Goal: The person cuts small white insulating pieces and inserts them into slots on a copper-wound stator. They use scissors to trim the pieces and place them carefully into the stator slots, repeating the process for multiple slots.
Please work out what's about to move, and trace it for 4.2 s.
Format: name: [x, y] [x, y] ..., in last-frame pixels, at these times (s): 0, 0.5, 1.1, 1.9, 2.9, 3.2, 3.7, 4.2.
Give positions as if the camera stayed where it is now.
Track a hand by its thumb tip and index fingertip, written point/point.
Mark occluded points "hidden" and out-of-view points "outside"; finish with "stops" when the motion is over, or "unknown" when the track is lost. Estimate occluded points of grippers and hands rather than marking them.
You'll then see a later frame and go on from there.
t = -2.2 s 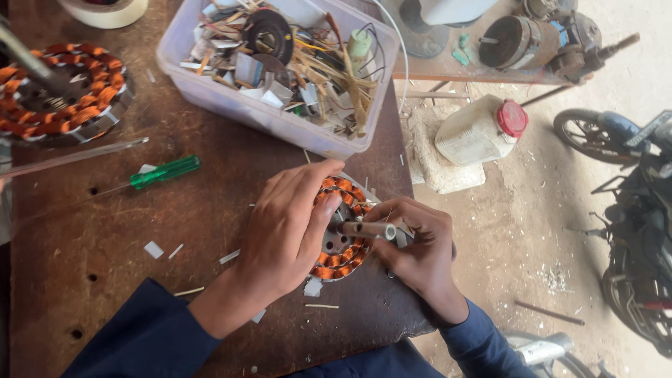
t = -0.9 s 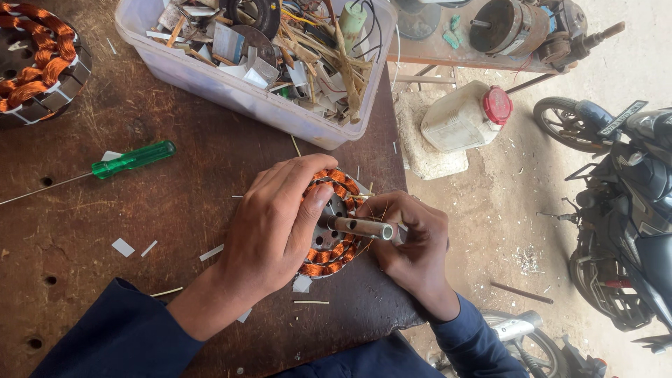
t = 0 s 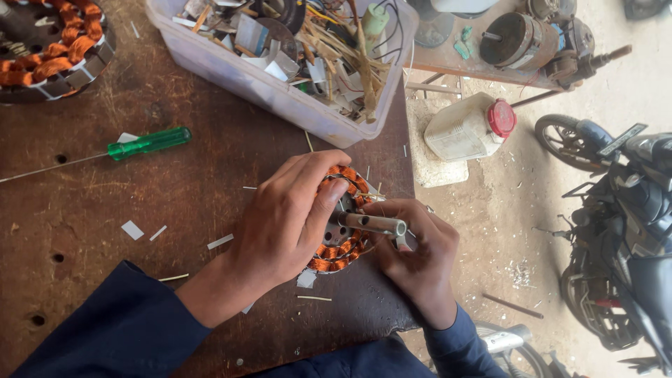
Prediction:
right hand: [377, 231]/[374, 212] [374, 223]/[378, 217] [385, 220]/[381, 209] [384, 219]/[384, 216] [383, 227]/[399, 220] [400, 216]/[426, 215] [368, 223]/[392, 209] [363, 224]/[388, 210]

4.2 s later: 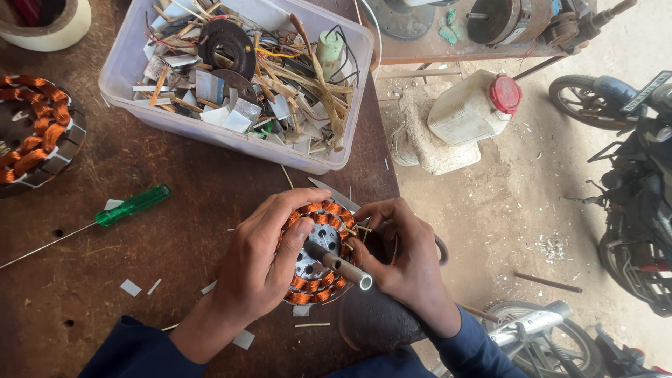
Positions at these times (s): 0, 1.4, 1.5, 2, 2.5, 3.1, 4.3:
small white insulating piece: hidden outside outside [388, 357] hidden hidden hidden
left hand: [307, 219]/[319, 195] outside outside [377, 350]/[376, 344] [356, 308]/[344, 274] [333, 284]/[325, 260] [348, 261]/[354, 244]
right hand: [353, 243]/[375, 226] [446, 322]/[460, 319] [443, 330]/[454, 324] [396, 350]/[392, 335] [389, 248]/[391, 239] [377, 235]/[379, 230] [363, 254]/[365, 242]

